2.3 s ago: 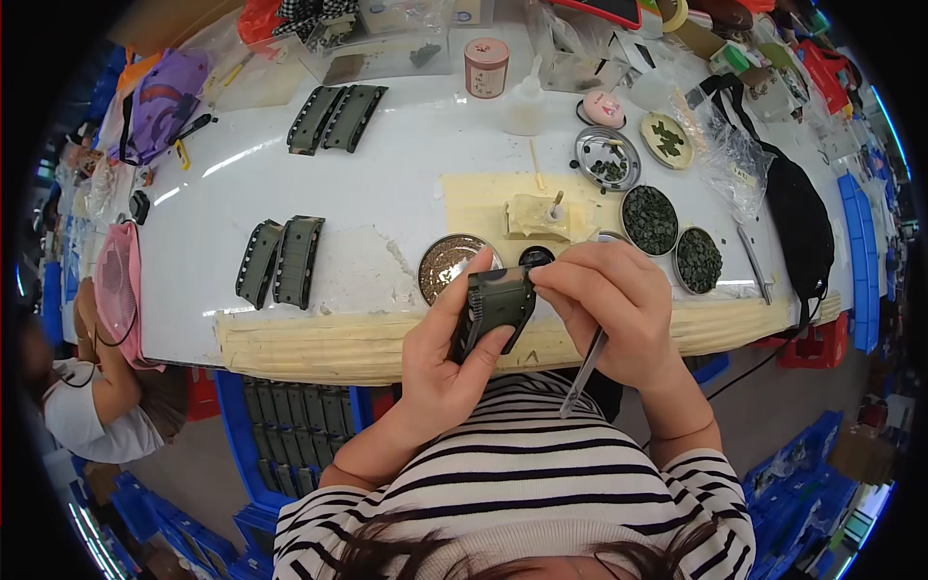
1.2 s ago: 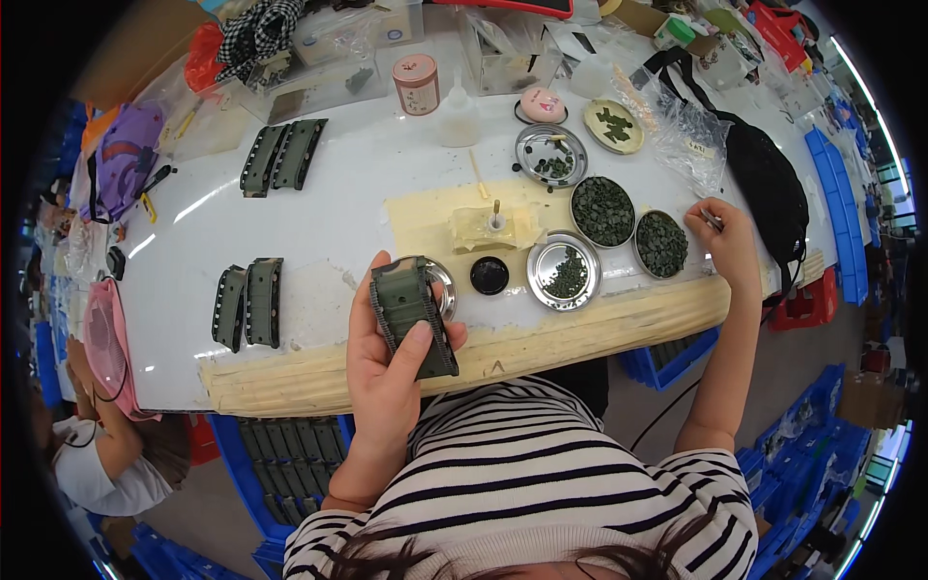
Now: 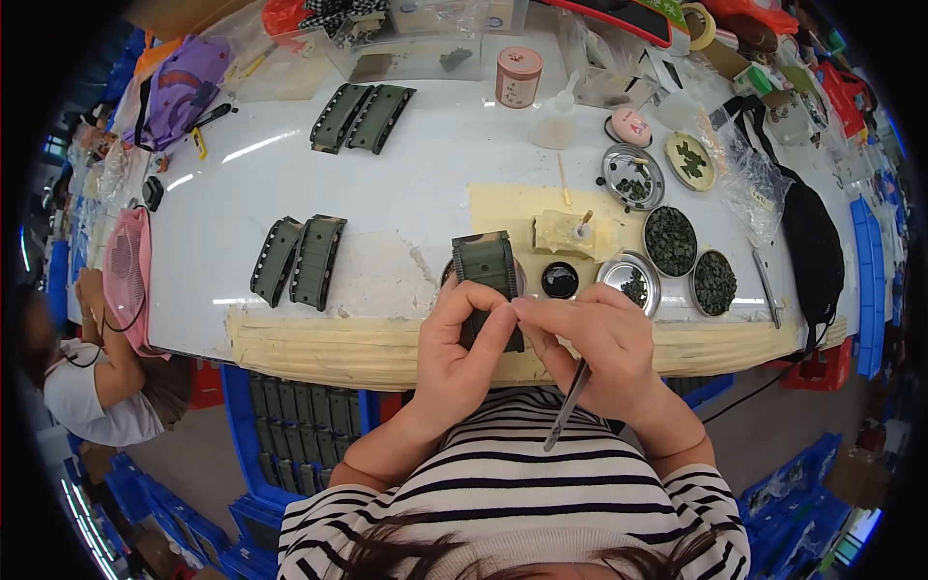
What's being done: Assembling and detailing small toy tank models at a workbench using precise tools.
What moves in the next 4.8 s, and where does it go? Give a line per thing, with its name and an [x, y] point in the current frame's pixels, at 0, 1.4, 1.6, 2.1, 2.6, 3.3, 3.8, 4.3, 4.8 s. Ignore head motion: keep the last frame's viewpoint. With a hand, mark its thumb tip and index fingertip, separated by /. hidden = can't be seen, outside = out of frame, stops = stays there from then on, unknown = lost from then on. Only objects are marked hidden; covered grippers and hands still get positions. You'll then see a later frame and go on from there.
green camouflage toy tank hull: [487, 284] [516, 313] [519, 311] [528, 317] [508, 304] [508, 315] [493, 309] [503, 325] [514, 341]
metal tweezers: [571, 394] [563, 378] [574, 382] [583, 388] [643, 363] [596, 386] [665, 322] [620, 262] [664, 303]
thin glue applicator stick: [584, 222] [584, 222] [584, 222] [584, 222] [584, 222] [584, 222] [584, 222] [585, 221] [576, 263]
left hand: [507, 311]/[507, 316] [512, 335]/[505, 257] [513, 335]/[507, 260] [520, 337]/[520, 261] [517, 330]/[514, 261] [519, 335]/[516, 271] [503, 313]/[504, 263] [472, 284]/[526, 265] [491, 296]/[550, 282]
right hand: [542, 342]/[525, 305] [546, 315]/[543, 285] [553, 321]/[544, 285] [565, 326]/[545, 291] [581, 310]/[588, 283] [548, 317]/[557, 289] [604, 274]/[613, 246] [593, 226]/[599, 212] [607, 256]/[595, 246]

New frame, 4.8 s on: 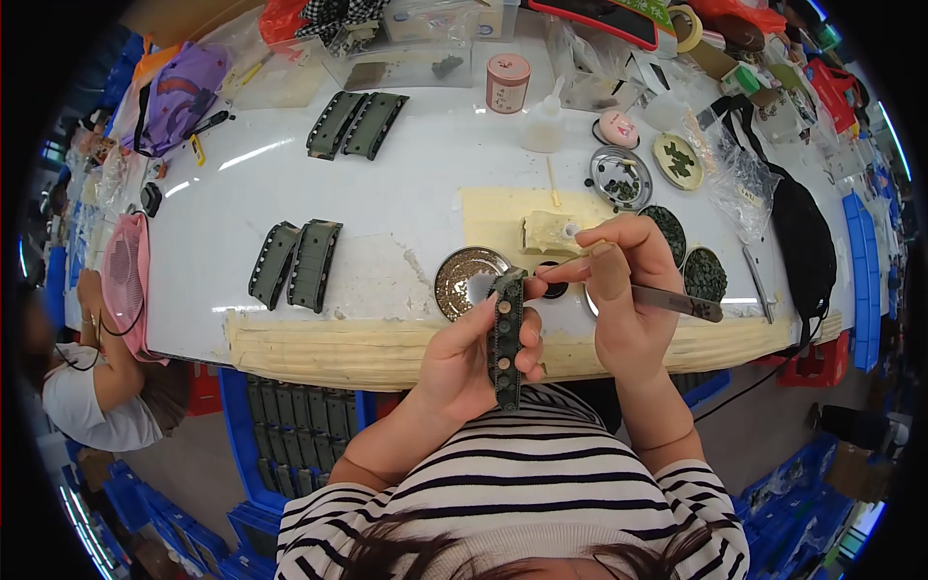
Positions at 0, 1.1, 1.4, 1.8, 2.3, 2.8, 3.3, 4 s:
green camouflage toy tank hull: [506, 338] [496, 305] [505, 288] [504, 314] [499, 315] [512, 296] [486, 312] [335, 262]
metal tweezers: [650, 296] [646, 262] [620, 279] [651, 323] [642, 317] [637, 270] [632, 284] [666, 317]
thin glue applicator stick: [563, 260] [587, 220] [581, 225] [568, 275] [557, 277] [581, 223] [570, 221] [570, 221]
left hand: [482, 295]/[540, 280] [461, 279]/[509, 247] [506, 321]/[492, 266] [525, 331]/[509, 295] [522, 332]/[505, 299] [492, 318]/[504, 264] [440, 304]/[498, 269] [353, 264]/[313, 234]
right hand: [592, 252]/[581, 243] [605, 219]/[611, 211] [594, 228]/[602, 215] [602, 271]/[589, 253] [590, 265]/[577, 252] [603, 217]/[607, 209] [594, 234]/[603, 195] [625, 268]/[624, 253]

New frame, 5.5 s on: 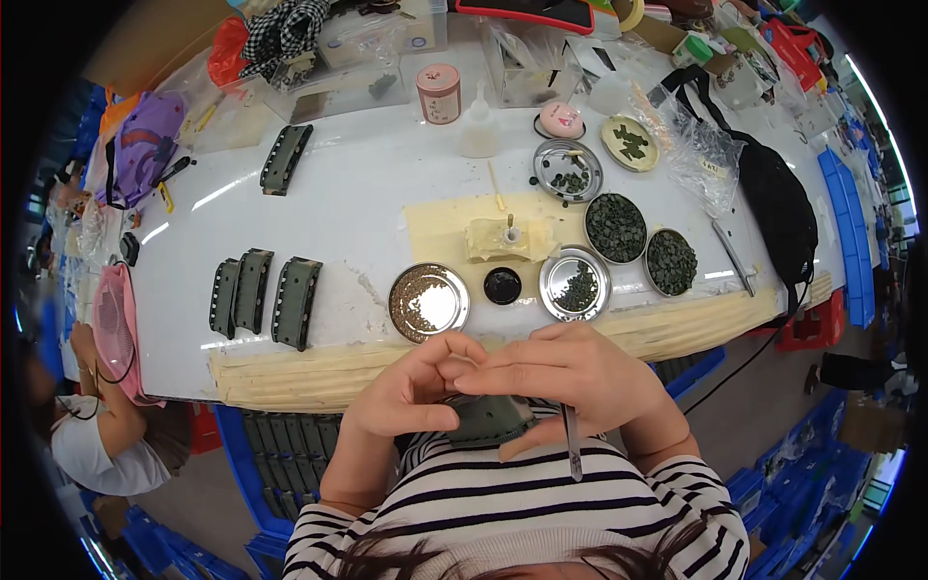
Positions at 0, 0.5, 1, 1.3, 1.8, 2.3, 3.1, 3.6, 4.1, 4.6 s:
green camouflage toy tank hull: [486, 419] [446, 358] [447, 343] [444, 345] [467, 333] [458, 338] [450, 333] [450, 334] [452, 334] [425, 338]
metal tweezers: [570, 429] [674, 307] [638, 281] [634, 282] [599, 324] [585, 340] [566, 340] [563, 343] [566, 334] [590, 295]
left hand: [452, 420]/[486, 357] [445, 359]/[457, 318] [450, 340]/[432, 276] [445, 341]/[432, 283] [470, 322]/[490, 328] [452, 311]/[480, 327] [449, 312]/[485, 310] [450, 315]/[485, 310] [450, 315]/[486, 307] [438, 335]/[412, 275]
right hand: [513, 453]/[469, 379] [688, 285]/[623, 283] [601, 282]/[601, 270] [596, 282]/[597, 270] [538, 336]/[529, 319] [520, 354]/[509, 324] [505, 350]/[497, 319] [500, 355]/[495, 323] [514, 338]/[499, 319] [546, 286]/[538, 283]

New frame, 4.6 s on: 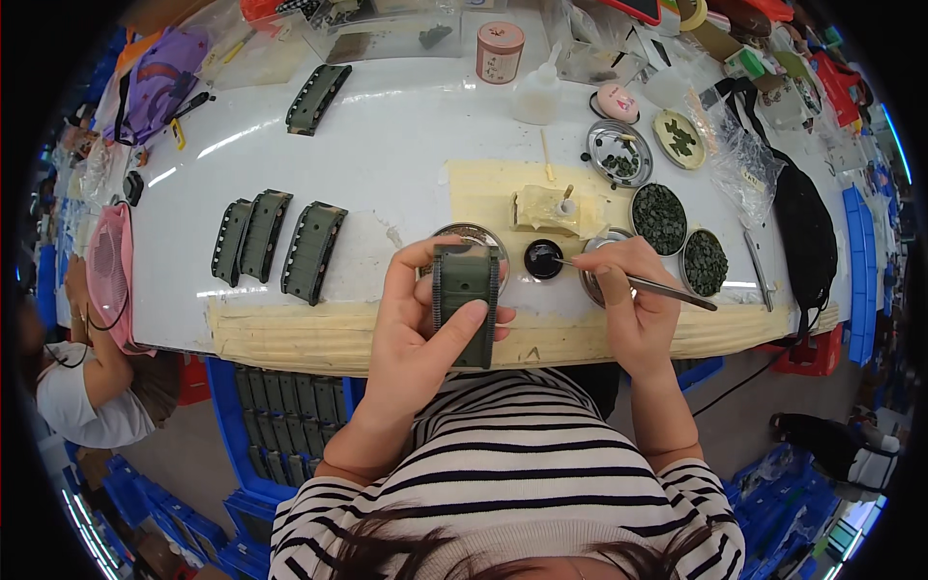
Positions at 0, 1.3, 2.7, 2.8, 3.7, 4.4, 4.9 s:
green camouflage toy tank hull: [464, 304] [435, 275] [452, 274] [453, 274] [457, 280] stops
metal tweezers: [637, 283] [660, 315] [610, 320] [609, 326] [597, 356] [598, 360] [612, 362]
left hand: [474, 302]/[451, 234] [413, 265]/[424, 224] [462, 268]/[451, 236] [457, 268]/[451, 231] [457, 274]/[468, 241] [458, 278]/[452, 241] [455, 279]/[445, 223]
right hand: [592, 266]/[584, 262] [609, 298]/[599, 287] [548, 311]/[538, 290] [547, 312]/[538, 291] [562, 362]/[539, 314] [539, 352]/[536, 323] [546, 361]/[544, 324]

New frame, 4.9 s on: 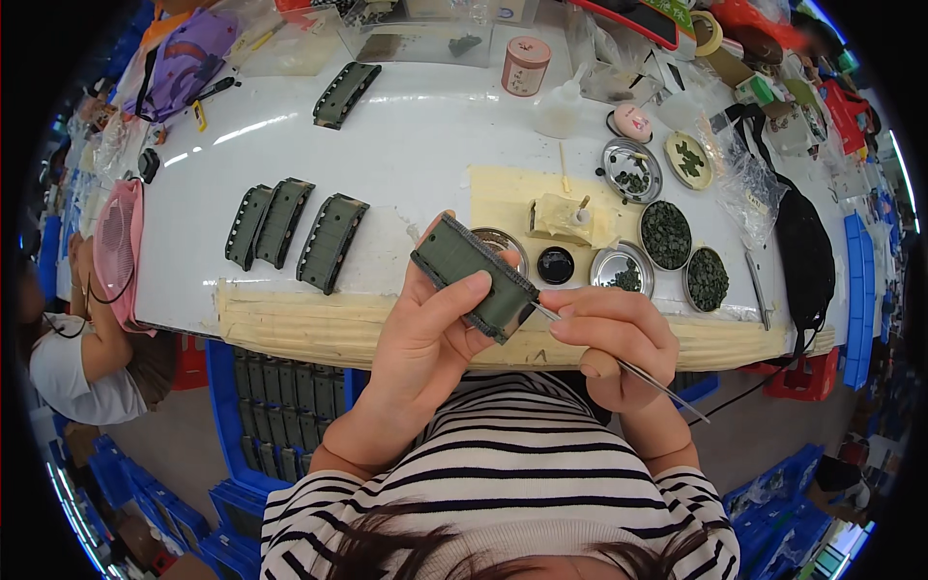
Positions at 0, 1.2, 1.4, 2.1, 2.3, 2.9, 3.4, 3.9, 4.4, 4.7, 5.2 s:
green camouflage toy tank hull: [474, 278] [487, 285] [487, 285] [485, 281] [481, 278] [486, 280] [486, 281] [489, 283] [495, 289] [490, 282] [468, 267]
metal tweezers: [621, 361] [633, 346] [637, 341] [626, 358] [626, 356] [628, 353] [621, 360] [621, 358] [623, 360] [620, 351] [616, 357]
left hand: [475, 276]/[466, 223] [478, 280]/[484, 232] [480, 282]/[487, 232] [476, 277]/[476, 228] [476, 276]/[473, 226] [478, 277]/[469, 227] [479, 273]/[475, 236] [478, 275]/[483, 241] [482, 282]/[494, 247] [480, 273]/[489, 240] [429, 250]/[451, 209]
right hand: [558, 358]/[559, 322] [575, 368]/[565, 323] [584, 369]/[567, 326] [559, 363]/[561, 320] [561, 359]/[560, 318] [566, 355]/[564, 318] [559, 354]/[561, 318] [559, 354]/[562, 319] [573, 355]/[566, 328] [572, 348]/[564, 313] [572, 402]/[561, 325]

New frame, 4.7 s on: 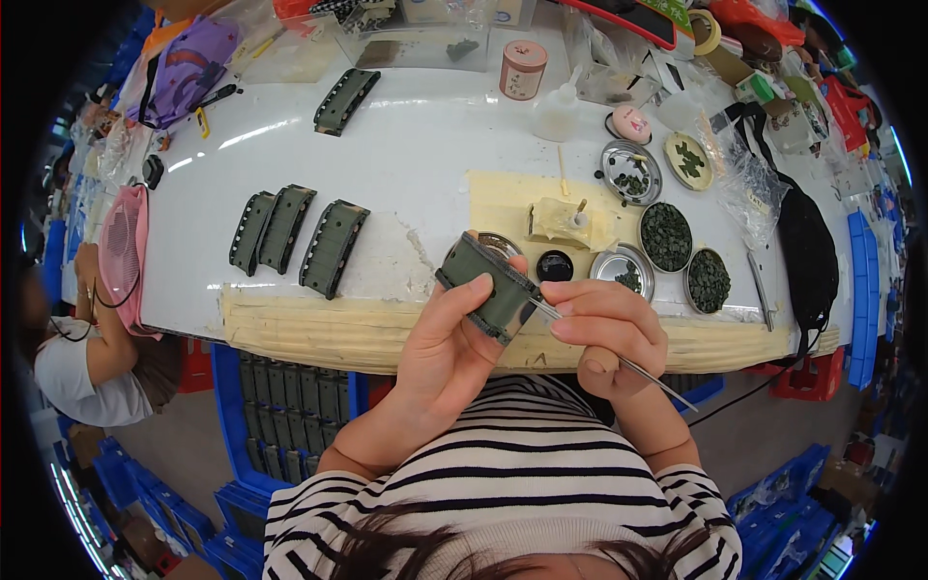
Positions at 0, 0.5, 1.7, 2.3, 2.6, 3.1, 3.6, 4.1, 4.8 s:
green camouflage toy tank hull: [489, 287] [466, 272] [455, 269] [455, 269] [457, 270] [435, 270] [391, 255] [398, 266] [505, 293]
metal tweezers: [616, 355] [612, 361] [609, 366] [607, 364] [607, 361] [612, 349] [537, 280] [538, 280] [611, 318]
left hand: [478, 279]/[488, 246] [428, 256]/[450, 215] [430, 288]/[419, 192] [431, 290]/[417, 193] [434, 288]/[418, 197] [413, 284]/[395, 189] [397, 253]/[384, 209] [397, 258]/[391, 224] [494, 276]/[503, 301]
right hand: [569, 352]/[560, 318] [568, 406]/[557, 329] [552, 376]/[545, 329] [548, 371]/[543, 321] [540, 348]/[543, 318] [559, 339]/[552, 317] [497, 279]/[500, 271] [496, 279]/[496, 269] [548, 313]/[540, 290]

